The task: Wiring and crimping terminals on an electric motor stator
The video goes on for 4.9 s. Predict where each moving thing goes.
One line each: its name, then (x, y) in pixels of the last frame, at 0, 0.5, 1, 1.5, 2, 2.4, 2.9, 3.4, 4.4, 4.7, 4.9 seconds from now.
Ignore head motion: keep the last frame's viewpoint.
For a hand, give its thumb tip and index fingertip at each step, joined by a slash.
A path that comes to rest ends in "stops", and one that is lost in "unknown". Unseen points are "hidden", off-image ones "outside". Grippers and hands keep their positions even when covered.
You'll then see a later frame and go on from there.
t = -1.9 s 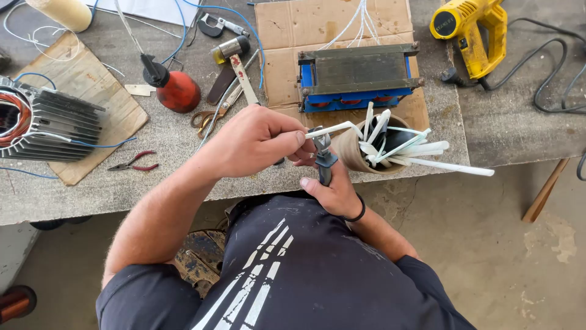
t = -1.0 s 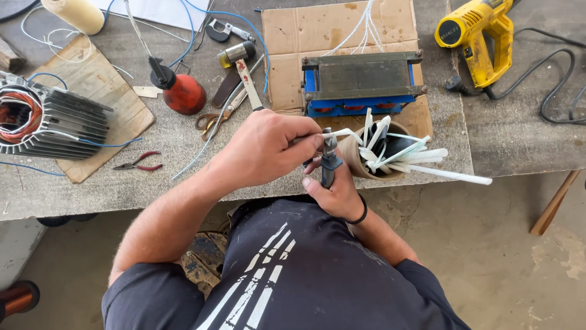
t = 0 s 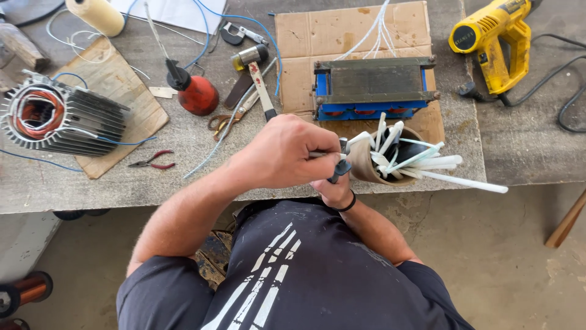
blue-handled cutting pliers: (342, 163) (285, 161) (229, 159) stops
white insulating sleeve piece: (283, 151) (243, 162) (163, 176) (138, 174) (150, 160) (155, 168) (151, 171) (145, 181) (120, 179) (113, 174) (108, 170)
blue lead wire: (126, 143) (126, 143) (126, 143) (126, 143) (119, 144) (98, 161) (95, 160) (79, 153) (60, 156) (61, 155) (69, 158)
left hand: (336, 158)/(322, 162) (238, 166)/(245, 156) (163, 178)/(167, 172) (130, 176)/(134, 172) (150, 144)/(159, 139) (145, 173)/(146, 159) (140, 171)/(142, 163) (118, 175)/(118, 170) (98, 175)/(102, 170) (80, 173)/(104, 151) (89, 162)/(100, 157)
right hand: (305, 174)/(304, 166) (256, 176)/(252, 164) (171, 182)/(165, 164) (147, 177)/(145, 173) (151, 160)/(153, 157) (158, 170)/(158, 163) (154, 174)/(153, 168) (141, 183)/(139, 178) (118, 178)/(118, 175) (100, 174)/(109, 167) (102, 173)/(107, 164)

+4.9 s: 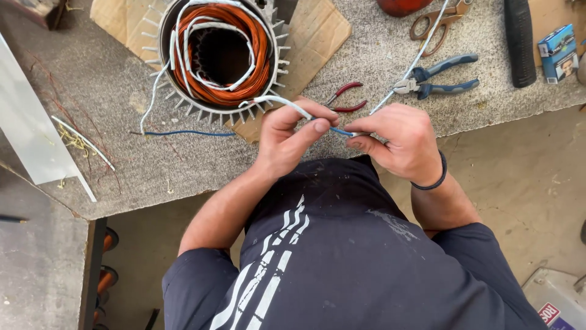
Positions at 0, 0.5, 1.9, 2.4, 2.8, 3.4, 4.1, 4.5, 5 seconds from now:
white insulating sleeve piece: (357, 134) (360, 128) (328, 117) (323, 117) (325, 111) (325, 108) (328, 105) (310, 103) (305, 100)
left hand: (328, 127)/(335, 115) (311, 117)/(328, 108) (298, 147)/(307, 140) (312, 102)/(301, 111) (300, 96)/(305, 104) (297, 93)/(309, 100) (280, 89)/(295, 94) (294, 94)/(295, 99) (274, 89)/(276, 92)
right hand: (349, 139)/(345, 124) (359, 130)/(356, 123) (331, 125)/(334, 113) (330, 124)/(330, 114) (329, 115)/(326, 105) (323, 111)/(327, 102) (330, 110)/(331, 100) (308, 104)/(311, 92) (309, 106)/(309, 92)

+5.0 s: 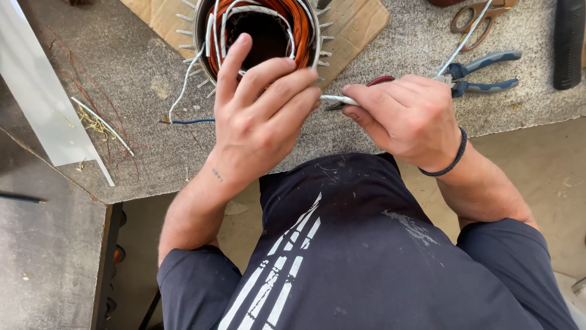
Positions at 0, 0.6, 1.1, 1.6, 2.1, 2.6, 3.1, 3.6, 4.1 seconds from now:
white insulating sleeve piece: (342, 99) (332, 99) (321, 102) (309, 93) (334, 92) (301, 81) (292, 75) (290, 65) (290, 61)
left hand: (317, 89)/(317, 92) (312, 97)/(304, 91) (315, 104)/(305, 78) (306, 93)/(279, 95) (309, 73)/(320, 80) (297, 90)/(292, 77) (278, 98)/(281, 80) (275, 84)/(279, 91) (274, 81)/(283, 83)
right hand: (347, 106)/(347, 91) (335, 108)/(342, 89) (325, 107)/(330, 95) (352, 96)/(355, 89) (348, 93)/(353, 87) (352, 70)/(356, 59) (298, 63)/(301, 53) (301, 53)/(304, 38) (305, 51)/(315, 51)

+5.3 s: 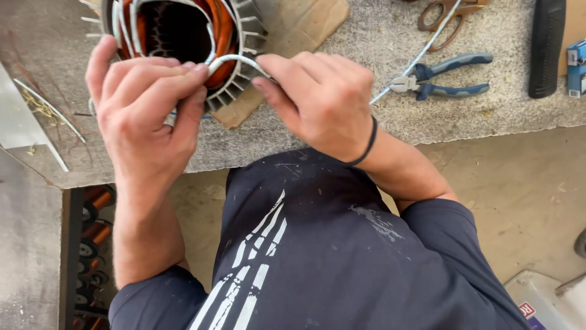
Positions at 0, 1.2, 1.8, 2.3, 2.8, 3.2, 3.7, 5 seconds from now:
white insulating sleeve piece: (218, 62) (269, 69) (292, 62) (266, 71) (251, 69) (243, 86) stops
finned motor stator with copper windings: (174, 32) (174, 32) (174, 32) (174, 32) (174, 32) (174, 32) (183, 36) (202, 44)
blue lead wire: (82, 133) (82, 133) (82, 133) (82, 133) (82, 133) (82, 133) (82, 133) (202, 160)
right hand: (255, 80)/(261, 62) (274, 61)/(289, 56) (281, 72)/(277, 59) (279, 78)/(275, 63) (263, 89)/(253, 69) (320, 94)/(322, 77) (254, 137)/(270, 74) (240, 156)/(235, 130)

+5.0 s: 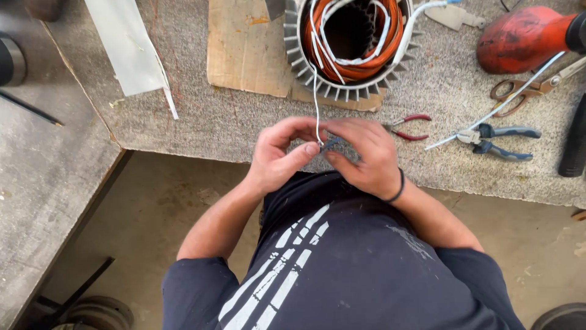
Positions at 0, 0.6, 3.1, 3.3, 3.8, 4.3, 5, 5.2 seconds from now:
red oil can: (524, 39) (524, 39) (507, 66) (496, 204) (456, 243) (453, 240) (457, 244) (458, 244)
blue lead wire: (331, 143) (328, 153) (341, 154) (334, 158) (338, 158) (338, 158) (332, 158) (333, 159)
left hand: (320, 149)/(323, 125) (325, 134)/(333, 135) (339, 160)/(361, 166) (349, 177)/(368, 163) (358, 166)/(393, 164) (353, 166)/(391, 166) (342, 163)/(385, 167) (342, 163)/(385, 168)
right hand: (327, 154)/(330, 129) (329, 164)/(328, 163) (541, 82)/outside (502, 238)/(513, 199) (437, 257)/(427, 231) (436, 254)/(428, 228) (443, 256)/(429, 230) (445, 253)/(430, 230)

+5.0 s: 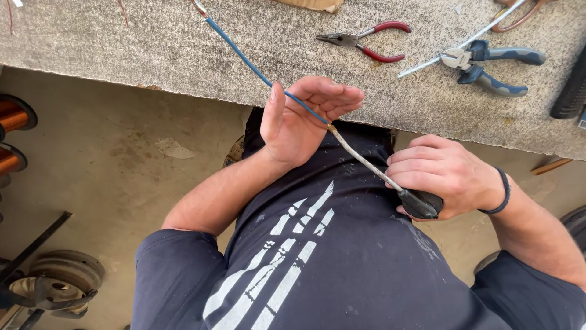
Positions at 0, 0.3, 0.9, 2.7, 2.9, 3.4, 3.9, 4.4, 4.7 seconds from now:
red oil can: (419, 196) (420, 197) (410, 190) hidden outside stops
blue lead wire: (261, 75) (261, 76) (261, 71) (270, 68) (273, 64) (266, 67) (249, 77) (241, 75) (208, 59)
left hand: (277, 85)/(336, 92) (276, 84)/(336, 94) (280, 84)/(338, 94) (282, 68)/(348, 76) (289, 67)/(353, 77) (279, 68)/(349, 74) (283, 115)/(332, 56) (260, 94)/(328, 49) (215, 86)/(288, 26)
right hand: (402, 210)/(389, 180) (404, 208)/(390, 180) (392, 200)/(382, 173) unknown

